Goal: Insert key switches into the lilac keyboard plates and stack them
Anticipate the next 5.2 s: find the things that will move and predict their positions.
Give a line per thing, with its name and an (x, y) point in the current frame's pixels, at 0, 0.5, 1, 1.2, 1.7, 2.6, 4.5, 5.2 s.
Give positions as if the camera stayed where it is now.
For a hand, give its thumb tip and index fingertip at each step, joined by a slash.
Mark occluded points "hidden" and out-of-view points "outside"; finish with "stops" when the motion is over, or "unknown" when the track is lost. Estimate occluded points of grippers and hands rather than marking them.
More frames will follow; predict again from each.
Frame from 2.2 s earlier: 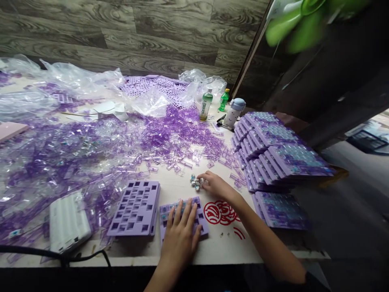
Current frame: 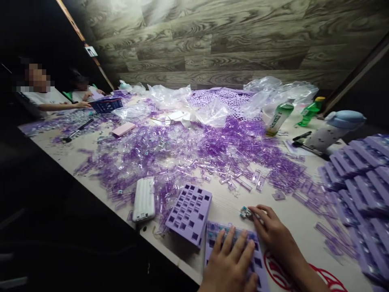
left hand: (258, 279)/(255, 242) (257, 277)/(255, 242) (257, 278)/(256, 242) (258, 279)/(255, 242) (257, 279)/(255, 242) (259, 275)/(254, 242) (265, 270)/(256, 232) (256, 256)/(254, 228)
right hand: (255, 216)/(248, 207) (253, 216)/(248, 208) (261, 212)/(257, 205) (261, 213)/(257, 205) (259, 212)/(256, 205) (258, 214)/(255, 207) (279, 217)/(270, 214) (268, 247)/(259, 241)

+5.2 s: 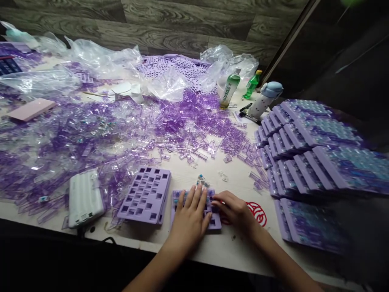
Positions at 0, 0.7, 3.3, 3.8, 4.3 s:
right hand: (217, 202)/(211, 200) (220, 203)/(213, 198) (219, 196)/(221, 193) (225, 207)/(224, 204) (218, 205)/(213, 200)

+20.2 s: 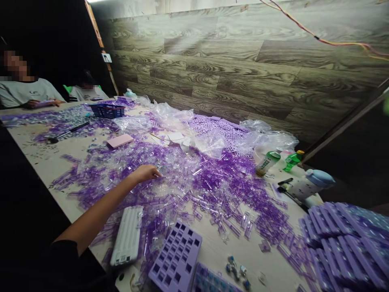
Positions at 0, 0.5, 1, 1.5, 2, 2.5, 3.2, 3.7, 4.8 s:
handful of blue key switches: hidden hidden (144, 169) (142, 170) (143, 173) (141, 175) (144, 168) (145, 163) (148, 159)
few key switches: hidden hidden hidden hidden hidden (160, 171) (160, 170) (173, 164) (171, 159)
left hand: (158, 179)/(162, 178) (157, 181)/(161, 179) (150, 166)/(151, 168) (145, 163)/(147, 167) (147, 165)/(148, 166) (146, 163)/(146, 168) (158, 171)/(155, 169) (148, 154)/(151, 158) (151, 152)/(154, 156)

